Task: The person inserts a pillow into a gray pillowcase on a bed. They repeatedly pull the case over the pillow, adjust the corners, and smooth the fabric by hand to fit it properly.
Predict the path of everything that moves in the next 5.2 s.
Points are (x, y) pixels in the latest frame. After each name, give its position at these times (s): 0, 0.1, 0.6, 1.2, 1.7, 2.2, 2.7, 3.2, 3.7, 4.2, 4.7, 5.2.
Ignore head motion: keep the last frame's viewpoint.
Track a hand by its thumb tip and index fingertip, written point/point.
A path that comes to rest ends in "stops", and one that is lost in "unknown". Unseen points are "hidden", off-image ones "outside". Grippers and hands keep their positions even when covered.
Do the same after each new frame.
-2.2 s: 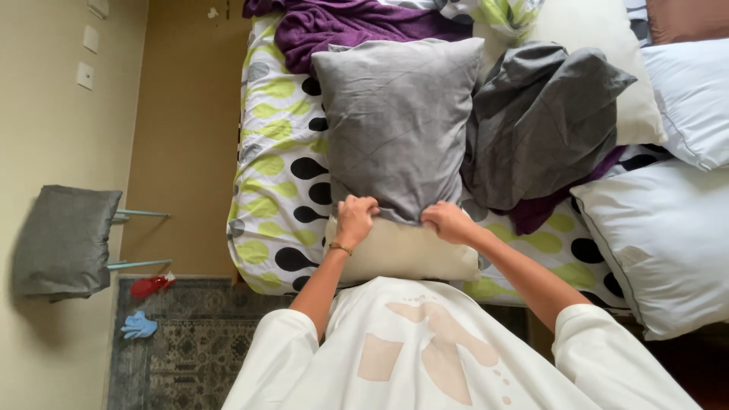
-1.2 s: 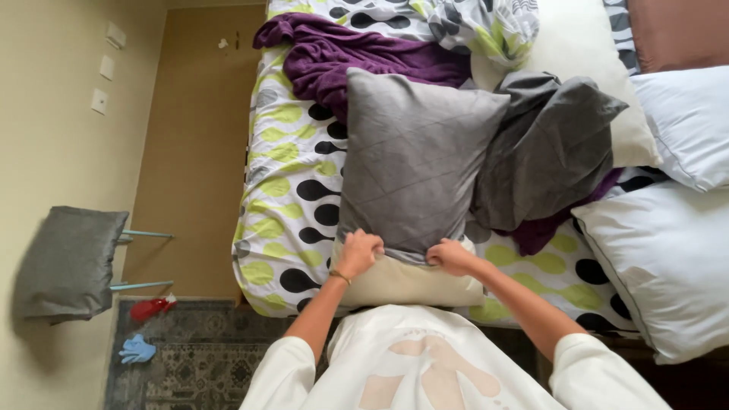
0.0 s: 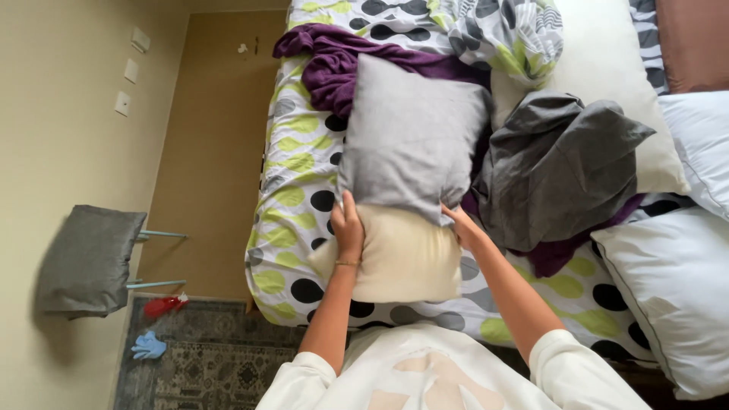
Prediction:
gray quilted pillowcase: (410, 139) (397, 117) (384, 103) (403, 122) (411, 125) (409, 126) (419, 131) (420, 134) (427, 137) (432, 146) (426, 152) (411, 146)
cream pillow: (401, 253) (393, 242) (382, 224) (400, 241) (400, 244) (402, 244) (401, 247) (408, 254) (407, 258) (407, 267) (407, 272) (398, 260)
left hand: (350, 198)/(357, 202) (362, 180)/(365, 181) (432, 205)/(429, 205) (420, 255)/(416, 229) (421, 249)/(418, 224) (429, 248)/(430, 226) (419, 261)/(418, 242) (394, 218)/(396, 221) (386, 229)/(392, 230) (388, 233)/(392, 238) (389, 244)/(397, 247) (361, 226)/(359, 219)
right hand: (438, 209)/(451, 200) (431, 201)/(442, 188) (436, 204)/(440, 181) (450, 200)/(445, 201) (449, 247)/(450, 245) (451, 209)/(446, 208) (459, 221)/(450, 221) (453, 220)/(445, 213) (449, 224)/(441, 221) (443, 233)/(439, 231) (441, 238)/(439, 236) (422, 226)/(425, 224)

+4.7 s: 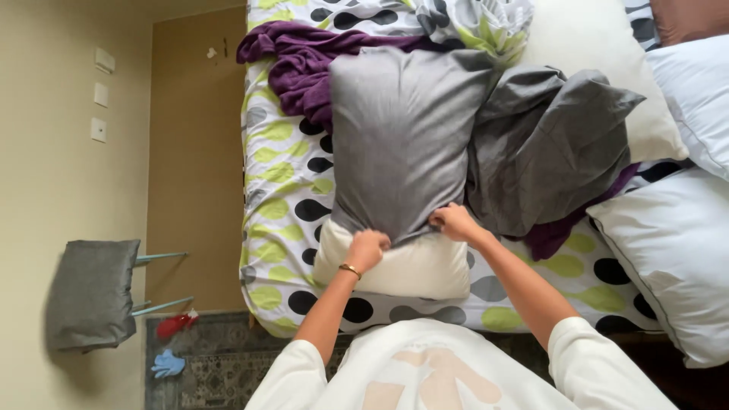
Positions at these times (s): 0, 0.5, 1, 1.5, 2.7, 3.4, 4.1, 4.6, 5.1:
gray quilted pillowcase: (403, 139) (384, 137) (395, 122) (361, 102) (411, 119) (384, 140) (391, 141) (403, 147) (409, 152)
cream pillow: (401, 265) (389, 257) (399, 242) (355, 226) (390, 251) (428, 295) (420, 307) (429, 306) (433, 305)
left hand: (378, 240)/(387, 242) (345, 228)/(342, 221) (341, 218)/(344, 220) (388, 204)/(375, 215) (360, 216)/(357, 206) (370, 219)/(374, 215) (380, 216)/(386, 207) (384, 253)/(388, 244) (377, 271)/(382, 269)
right hand: (432, 225)/(429, 223) (409, 217)/(412, 215) (369, 203)/(373, 190) (400, 169)/(396, 163) (429, 199)/(423, 207) (427, 211)/(427, 217) (429, 254)/(436, 265) (454, 262)/(453, 271) (454, 255)/(445, 259)

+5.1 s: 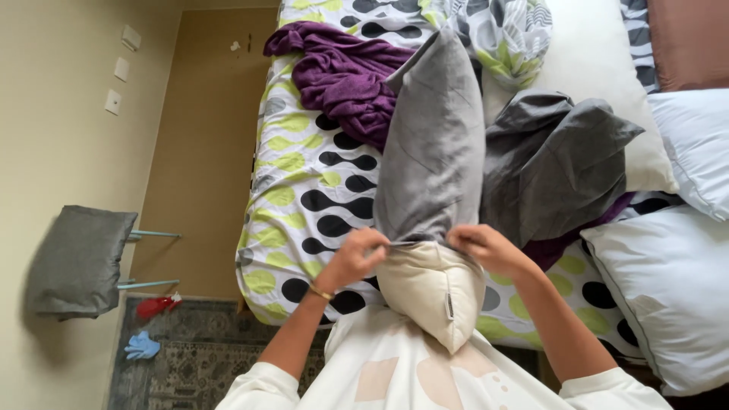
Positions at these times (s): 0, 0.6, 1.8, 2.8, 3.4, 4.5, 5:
gray quilted pillowcase: (433, 142) (422, 151) (396, 138) (383, 91) (392, 109) (392, 122) (392, 124)
cream pillow: (433, 290) (426, 301) (397, 280) (382, 215) (387, 235) (374, 242) (371, 239)
left hand: (386, 249)/(390, 248) (387, 255)/(390, 252) (331, 194)/(347, 177) (351, 180)/(355, 167) (350, 194)/(352, 180) (399, 215)/(400, 206) (410, 254)/(410, 254)
right hand: (458, 247)/(450, 250) (445, 268)/(444, 276) (424, 217)/(441, 202) (410, 195)/(411, 186) (434, 199)/(435, 203) (427, 223)/(430, 220) (435, 218)/(434, 207)

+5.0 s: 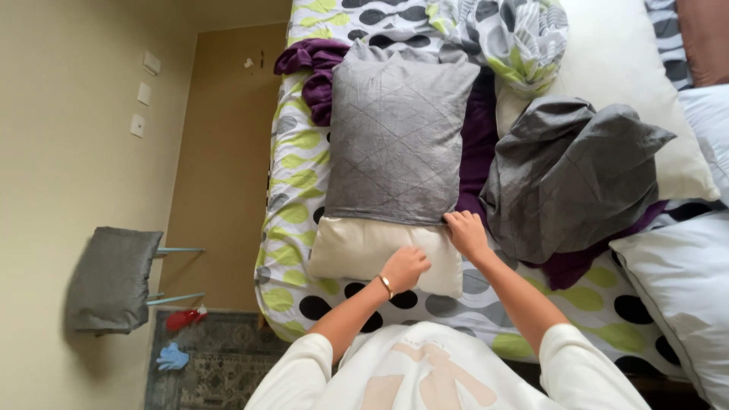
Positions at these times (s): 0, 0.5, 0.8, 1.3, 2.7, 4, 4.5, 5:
gray quilted pillowcase: (398, 137) (396, 140) (402, 140) (396, 142) (332, 127) (389, 170) (391, 185) (387, 195)
cream pillow: (383, 253) (386, 258) (388, 259) (381, 256) (402, 244) (414, 316) (408, 329) (410, 334)
left hand: (423, 267)/(422, 266) (426, 227)/(423, 230) (425, 237)/(423, 239) (434, 229)/(432, 231) (361, 209)/(364, 197) (408, 275)/(413, 266) (404, 292)/(404, 289) (402, 300)/(403, 298)
right hand: (446, 228)/(445, 217) (452, 232)/(455, 228) (452, 240)/(453, 238) (440, 241)/(454, 246) (407, 189)/(405, 173) (454, 252)/(449, 257) (451, 293)/(448, 296) (442, 309)/(449, 312)

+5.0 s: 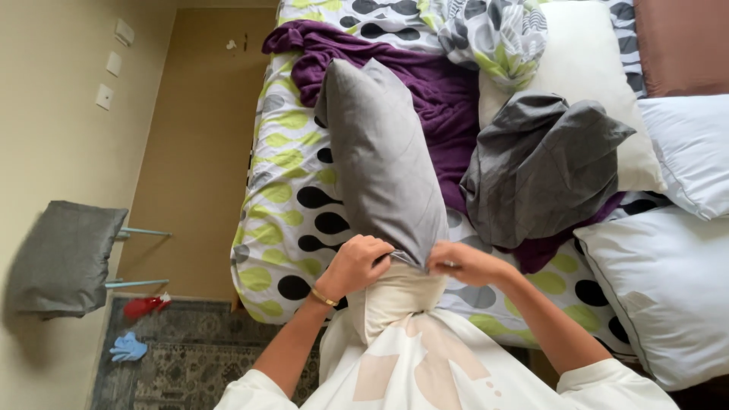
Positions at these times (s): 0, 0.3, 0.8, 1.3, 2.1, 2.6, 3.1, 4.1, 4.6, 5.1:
gray quilted pillowcase: (385, 159) (375, 169) (398, 175) (376, 158) (369, 110) (391, 103) (393, 113) (404, 113) stops
cream pillow: (399, 293) (408, 298) (415, 306) (394, 284) (384, 243) (385, 214) (384, 229) (379, 224) (384, 232) (382, 230)
left hand: (393, 260)/(394, 259) (396, 292)/(401, 288) (396, 297)/(394, 301) (375, 231)/(357, 221) (332, 143)/(330, 146) (357, 192)/(352, 170) (343, 188)/(347, 184) (396, 232)/(393, 238) (400, 207)/(401, 209) (391, 203)/(396, 203)
right hand: (430, 270)/(436, 275) (432, 251)/(427, 252) (436, 263)/(435, 267) (443, 242)/(437, 242) (418, 146)/(418, 149) (404, 194)/(410, 173) (404, 210)/(400, 210) (424, 195)/(416, 195) (423, 199)/(414, 193) (418, 211)/(421, 198)

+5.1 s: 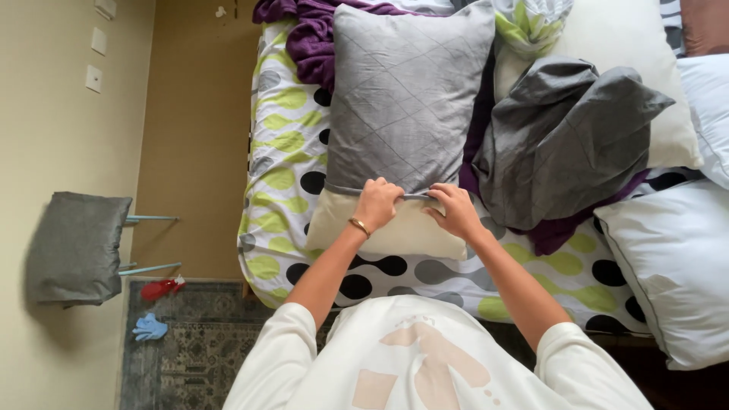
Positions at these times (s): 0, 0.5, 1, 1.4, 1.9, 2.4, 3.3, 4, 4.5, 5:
gray quilted pillowcase: (404, 100) (414, 110) (424, 117) (424, 126) (429, 127) (429, 131) (400, 115) (406, 113) (414, 108) (438, 57)
cream pillow: (390, 225) (388, 238) (388, 241) (388, 238) (381, 236) (375, 239) (392, 239) (379, 232) (374, 228) (410, 182)
left hand: (397, 197)/(403, 196) (414, 208)/(416, 203) (413, 234)/(412, 228) (406, 231)/(408, 230) (412, 232)/(410, 231) (402, 232)/(402, 233) (392, 219)/(392, 219) (424, 221)/(425, 208) (431, 213)/(431, 213) (377, 128)/(382, 130)
right hand: (427, 205)/(429, 191) (435, 229)/(432, 227) (434, 227)/(429, 224) (437, 238)/(438, 227) (443, 246)/(442, 243) (437, 260)/(431, 257) (434, 129)/(448, 128) (454, 221)/(448, 215) (429, 233)/(434, 226) (423, 148)/(435, 146)

